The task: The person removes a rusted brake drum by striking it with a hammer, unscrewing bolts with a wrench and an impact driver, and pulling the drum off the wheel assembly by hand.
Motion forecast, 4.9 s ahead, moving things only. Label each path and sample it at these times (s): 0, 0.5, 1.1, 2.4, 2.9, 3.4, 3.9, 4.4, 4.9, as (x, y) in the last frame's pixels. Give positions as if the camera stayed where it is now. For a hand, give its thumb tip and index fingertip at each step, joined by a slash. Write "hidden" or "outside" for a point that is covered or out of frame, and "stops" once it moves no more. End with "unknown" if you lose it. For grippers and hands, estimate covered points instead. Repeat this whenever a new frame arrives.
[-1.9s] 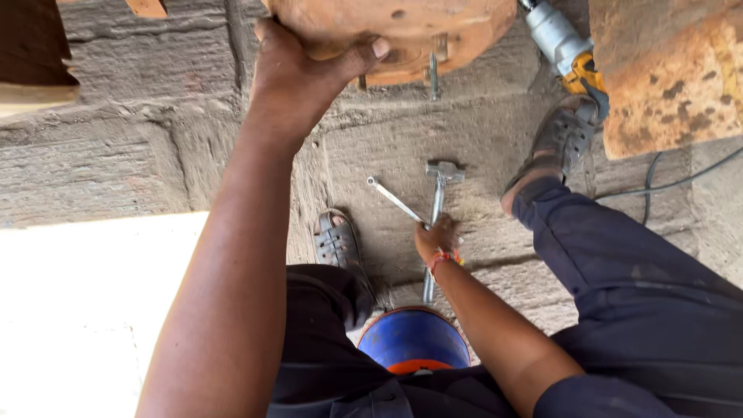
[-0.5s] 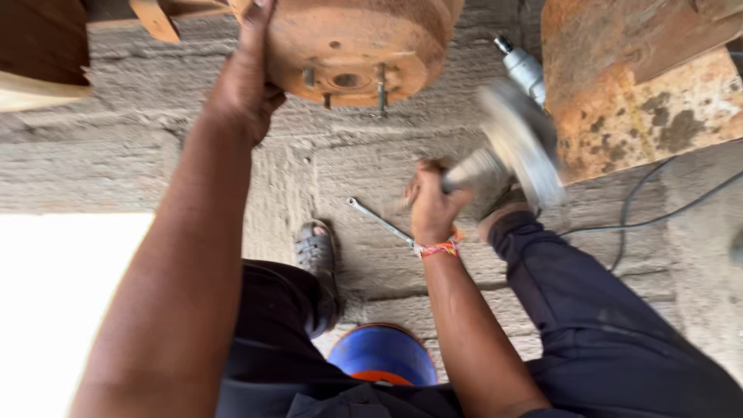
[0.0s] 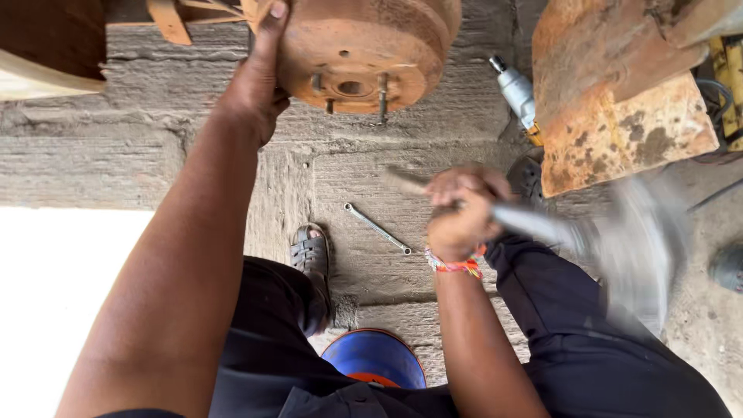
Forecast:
steel hammer: (551, 230) (474, 157) (489, 187) (472, 180) (512, 186) (470, 137) (505, 166) (557, 257) (527, 270)
rusty brake drum: (360, 46) (360, 46) (360, 46) (384, 61) (374, 53) (375, 56) (378, 51) (359, 52) (369, 63)
left hand: (277, 18)/(278, 47) (266, 41)/(291, 66) (298, 34)/(291, 64) (292, 36)/(306, 44) (262, 46)/(307, 57) (284, 57)/(308, 72) (274, 54)/(320, 78) (267, 76)/(330, 85) (274, 72)/(331, 76)
right hand: (451, 182)/(452, 185) (426, 174)/(424, 188) (446, 203)/(445, 215) (438, 177)/(440, 189) (455, 168)/(457, 177) (436, 162)/(434, 181) (450, 166)/(453, 179) (479, 192)/(472, 203) (445, 173)/(448, 179)

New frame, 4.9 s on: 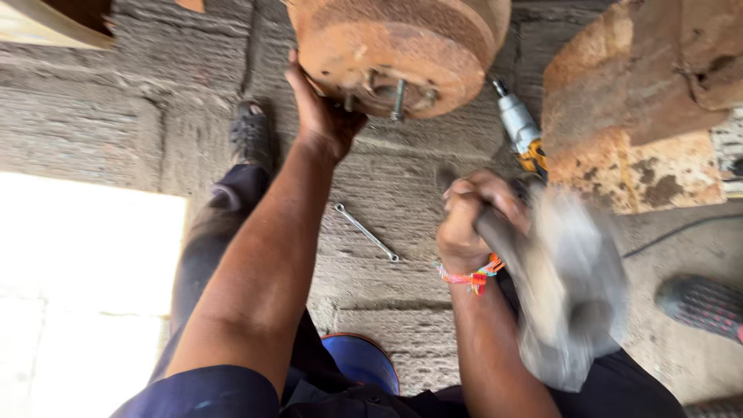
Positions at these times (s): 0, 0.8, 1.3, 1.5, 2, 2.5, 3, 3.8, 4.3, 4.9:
steel hammer: (528, 258) (442, 223) (427, 251) stops
silver ring wrench: (367, 233) (367, 233) (367, 233) (371, 223) (369, 224) (443, 167) (498, 159) (494, 137) (493, 132) (389, 144)
rusty brake drum: (395, 52) (415, 70) (444, 73) (439, 76) (451, 76) (450, 75) (434, 79) (437, 77) (418, 64) (426, 58)
left hand: (289, 54)/(339, 64) (318, 33)/(305, 36) (384, 61)/(344, 48) (381, 64)/(352, 41) (376, 67)/(363, 53) (411, 67)/(386, 52) (418, 87)/(384, 38) (393, 90)/(374, 64) (369, 84)/(367, 62) (377, 92)/(375, 77)
right hand: (456, 164)/(456, 170) (430, 231)/(439, 244) (379, 251)/(379, 236) (388, 264)/(389, 254) (389, 249)/(397, 239) (476, 183)/(498, 189) (522, 171)/(565, 170) (520, 151)/(557, 148) (531, 127)/(544, 134) (352, 155)/(345, 169)

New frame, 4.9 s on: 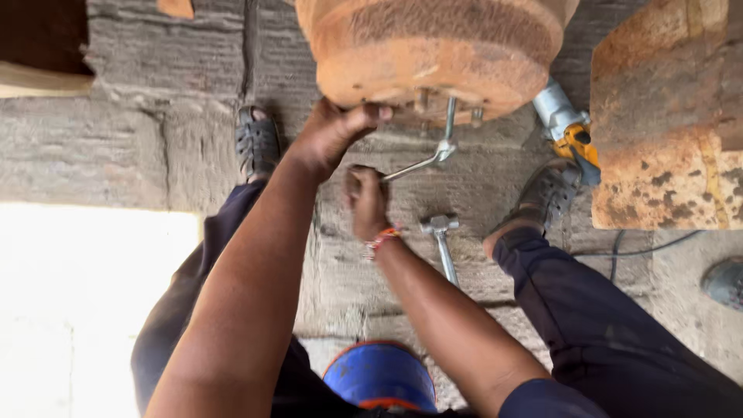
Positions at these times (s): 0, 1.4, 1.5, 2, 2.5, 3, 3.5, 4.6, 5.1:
silver ring wrench: (403, 172) (553, 150) (501, 154) (444, 202) (580, 152) (582, 144) (420, 176) (617, 157) (578, 154)
rusty brake drum: (434, 56) (427, 64) (441, 65) (447, 59) (432, 57) (435, 67) (456, 80) (444, 76) (431, 81)
left hand: (383, 114)/(376, 86) (392, 108)/(384, 79) (402, 113)/(394, 90) (414, 113)/(373, 88) (403, 101)/(390, 78) (406, 103)/(387, 80) (419, 132)/(410, 104) (409, 107)/(391, 83) (399, 111)/(381, 78)
right hand: (357, 170)/(351, 185) (535, 153)/(602, 165) (506, 133)/(520, 153) (416, 203)/(419, 233) (556, 166)/(636, 168) (555, 148)/(640, 155) (383, 166)/(376, 186) (585, 171)/(713, 167) (572, 167)/(671, 169)

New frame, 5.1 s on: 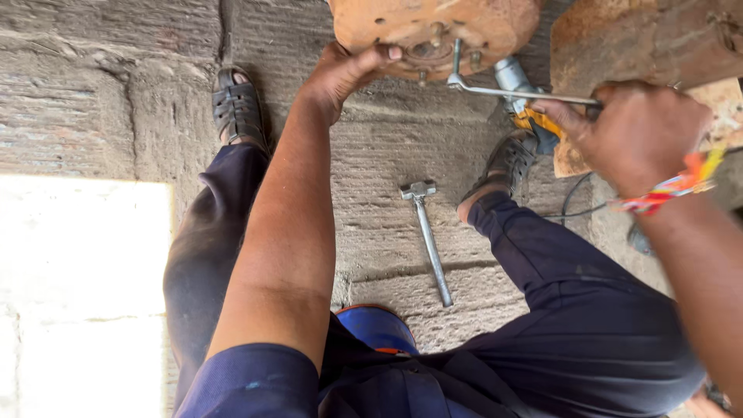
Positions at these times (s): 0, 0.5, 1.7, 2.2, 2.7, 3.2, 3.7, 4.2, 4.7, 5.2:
steel hammer: (427, 230) (427, 230) (425, 237) (492, 180) (572, 152) (666, 227) (673, 245) (597, 123) (609, 156) outside
silver ring wrench: (557, 98) (482, 118) (397, 199) stops
rusty brake drum: (437, 29) (469, 22) (452, 9) stops
left hand: (400, 62)/(377, 39) (405, 72)/(379, 40) (303, 28)/(355, 51) (303, 21)/(348, 36) (307, 21)/(353, 33) (302, 20)/(351, 35) (306, 20)/(358, 51) (301, 16)/(355, 22) (292, 20)/(355, 44) (310, 6)/(332, 26)
right hand: (549, 115)/(624, 117) (478, 107)/(480, 118) (417, 252)/(429, 251) (443, 200)/(445, 217) (475, 148)/(477, 168) (503, 175)/(496, 186) (483, 152)/(487, 168) (484, 143)/(487, 155) (479, 167)/(475, 177) (517, 129)/(522, 148)

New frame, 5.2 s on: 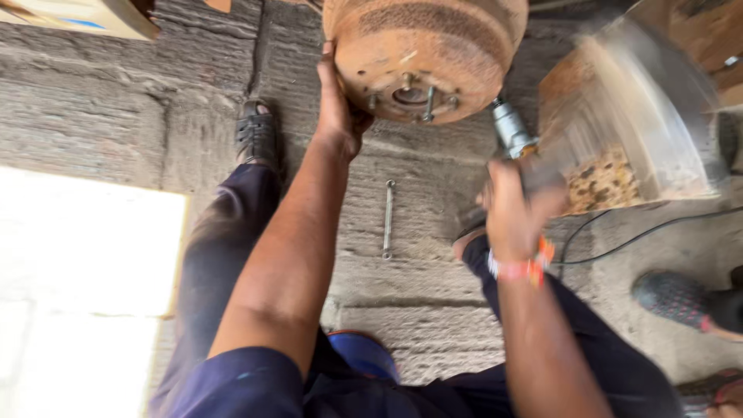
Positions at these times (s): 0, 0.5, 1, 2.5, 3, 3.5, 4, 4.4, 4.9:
steel hammer: (569, 157) (446, 234) (431, 264) stops
rusty brake drum: (420, 58) (420, 58) (420, 58) (439, 84) (444, 82) (441, 83) (442, 83) (394, 188) (377, 236)
left hand: (321, 49)/(345, 65) (325, 50)/(355, 68) (337, 55)/(352, 70) (345, 73)/(377, 78) (346, 82)/(373, 86) (348, 81)/(376, 90) (342, 88)/(370, 89) (308, 172)/(350, 163) (311, 199)/(333, 196)
right hand: (496, 158)/(501, 176) (427, 240)/(429, 251) (461, 181)/(466, 182) (563, 57)/(551, 68) (568, 55)/(551, 68) (572, 53)/(552, 63) (560, 44)/(546, 56) (475, 176)/(468, 176) (426, 240)/(420, 237)

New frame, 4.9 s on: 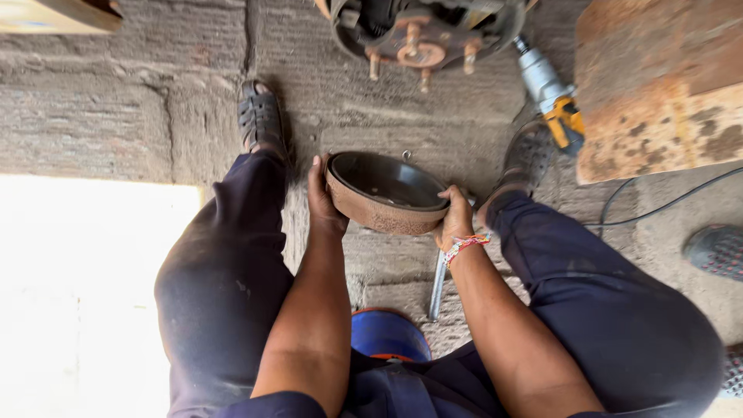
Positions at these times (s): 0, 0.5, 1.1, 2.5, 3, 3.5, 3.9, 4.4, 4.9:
rusty brake drum: (388, 192) (375, 176) (367, 181) (463, 181) outside (652, 299) (613, 310) (626, 333) (642, 351)
left hand: (312, 159)/(337, 152) (323, 159)/(324, 162) (329, 185)/(315, 186) (338, 20)/(318, 22) unknown
right hand: (445, 189)/(438, 187) (419, 193)/(429, 167) (404, 202)/(411, 194) (526, 211)/(523, 221) outside (700, 330)/(681, 331) (608, 329)/(598, 336) (611, 320)/(604, 325) (657, 174)/(667, 157)

